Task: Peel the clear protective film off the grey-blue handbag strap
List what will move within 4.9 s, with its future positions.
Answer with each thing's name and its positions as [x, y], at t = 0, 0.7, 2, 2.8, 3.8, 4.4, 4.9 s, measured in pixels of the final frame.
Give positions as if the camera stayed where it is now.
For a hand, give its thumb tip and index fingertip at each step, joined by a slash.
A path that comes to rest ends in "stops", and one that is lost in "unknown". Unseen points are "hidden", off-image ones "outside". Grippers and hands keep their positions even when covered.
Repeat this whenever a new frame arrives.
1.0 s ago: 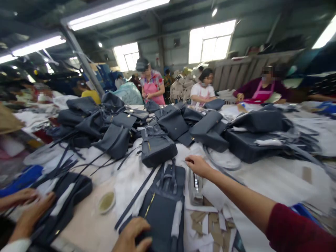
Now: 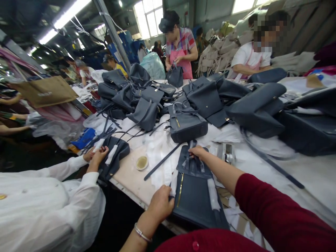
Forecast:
grey-blue handbag with straps: [195, 190] [197, 186] [197, 207] [200, 206] [197, 198] [191, 192] [187, 192]
left hand: [171, 200]/[172, 196] [188, 195]/[186, 168] unknown
right hand: [187, 148]/[188, 150] [190, 205]/[188, 206] [184, 230]/[175, 230] [193, 209]/[179, 196] [177, 189]/[175, 193] [177, 197]/[183, 204] [174, 198]/[177, 203]

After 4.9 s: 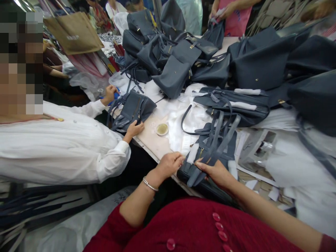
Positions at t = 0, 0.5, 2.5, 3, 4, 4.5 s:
grey-blue handbag with straps: [211, 162] [204, 162] [201, 218] [201, 221] [202, 219] [207, 213]
clear protective film: hidden hidden [179, 233] [187, 236] stops
left hand: [184, 160]/[185, 164] [176, 148]/[176, 149] [187, 237]/[186, 220] [192, 241]/[190, 231] [193, 237]/[192, 229] [195, 233]/[193, 223]
right hand: [196, 164]/[197, 169] [196, 163]/[196, 167] [206, 240]/[208, 231] [223, 241]/[220, 225] [220, 244]/[218, 230] [193, 234]/[192, 225]

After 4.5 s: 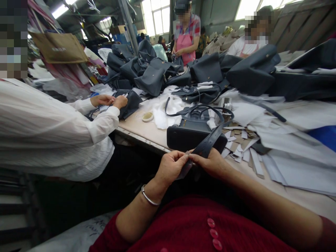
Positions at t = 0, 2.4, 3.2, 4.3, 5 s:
left hand: [190, 155]/[188, 159] [130, 193]/[133, 200] [197, 162]/[196, 165] stops
right hand: [189, 156]/[187, 156] [192, 144]/[191, 147] [204, 147]/[203, 158] [218, 135]/[211, 146] [200, 150]/[199, 158]

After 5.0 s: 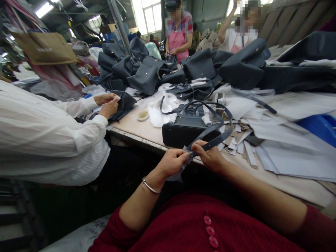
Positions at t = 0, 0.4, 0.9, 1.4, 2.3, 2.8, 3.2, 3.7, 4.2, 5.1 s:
grey-blue handbag with straps: [188, 129] [189, 130] [188, 130] [188, 130] [188, 128] [188, 128] [190, 130] [190, 114] [194, 112] [184, 73]
clear protective film: [181, 165] [184, 165] [184, 161] [190, 165] hidden hidden hidden hidden hidden hidden
left hand: [191, 155]/[190, 162] [190, 151]/[189, 163] [188, 153]/[186, 164] [191, 157]/[189, 167] [186, 153]/[188, 155] [179, 145]/[182, 147] [174, 125]/[175, 129] [175, 105]/[177, 111] [178, 103]/[179, 109] [165, 100]/[169, 103]
right hand: [194, 145]/[194, 153] [196, 142]/[197, 152] [207, 134]/[203, 147] [200, 134]/[196, 141] [204, 115]/[198, 125] [195, 103]/[189, 109] [186, 108]/[179, 115] [177, 107]/[180, 110] [184, 102]/[183, 100] [173, 75]/[173, 83]

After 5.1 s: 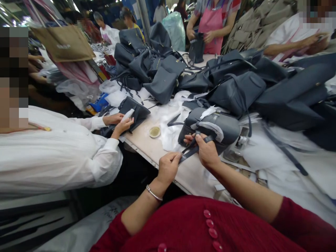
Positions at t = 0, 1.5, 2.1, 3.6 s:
left hand: [181, 155]/[185, 156] [190, 142]/[193, 143] [187, 146]/[189, 147] [195, 138]/[195, 144]
right hand: [195, 135]/[193, 137] [214, 140]/[213, 130] [193, 135]/[190, 141] [189, 153]/[192, 160]

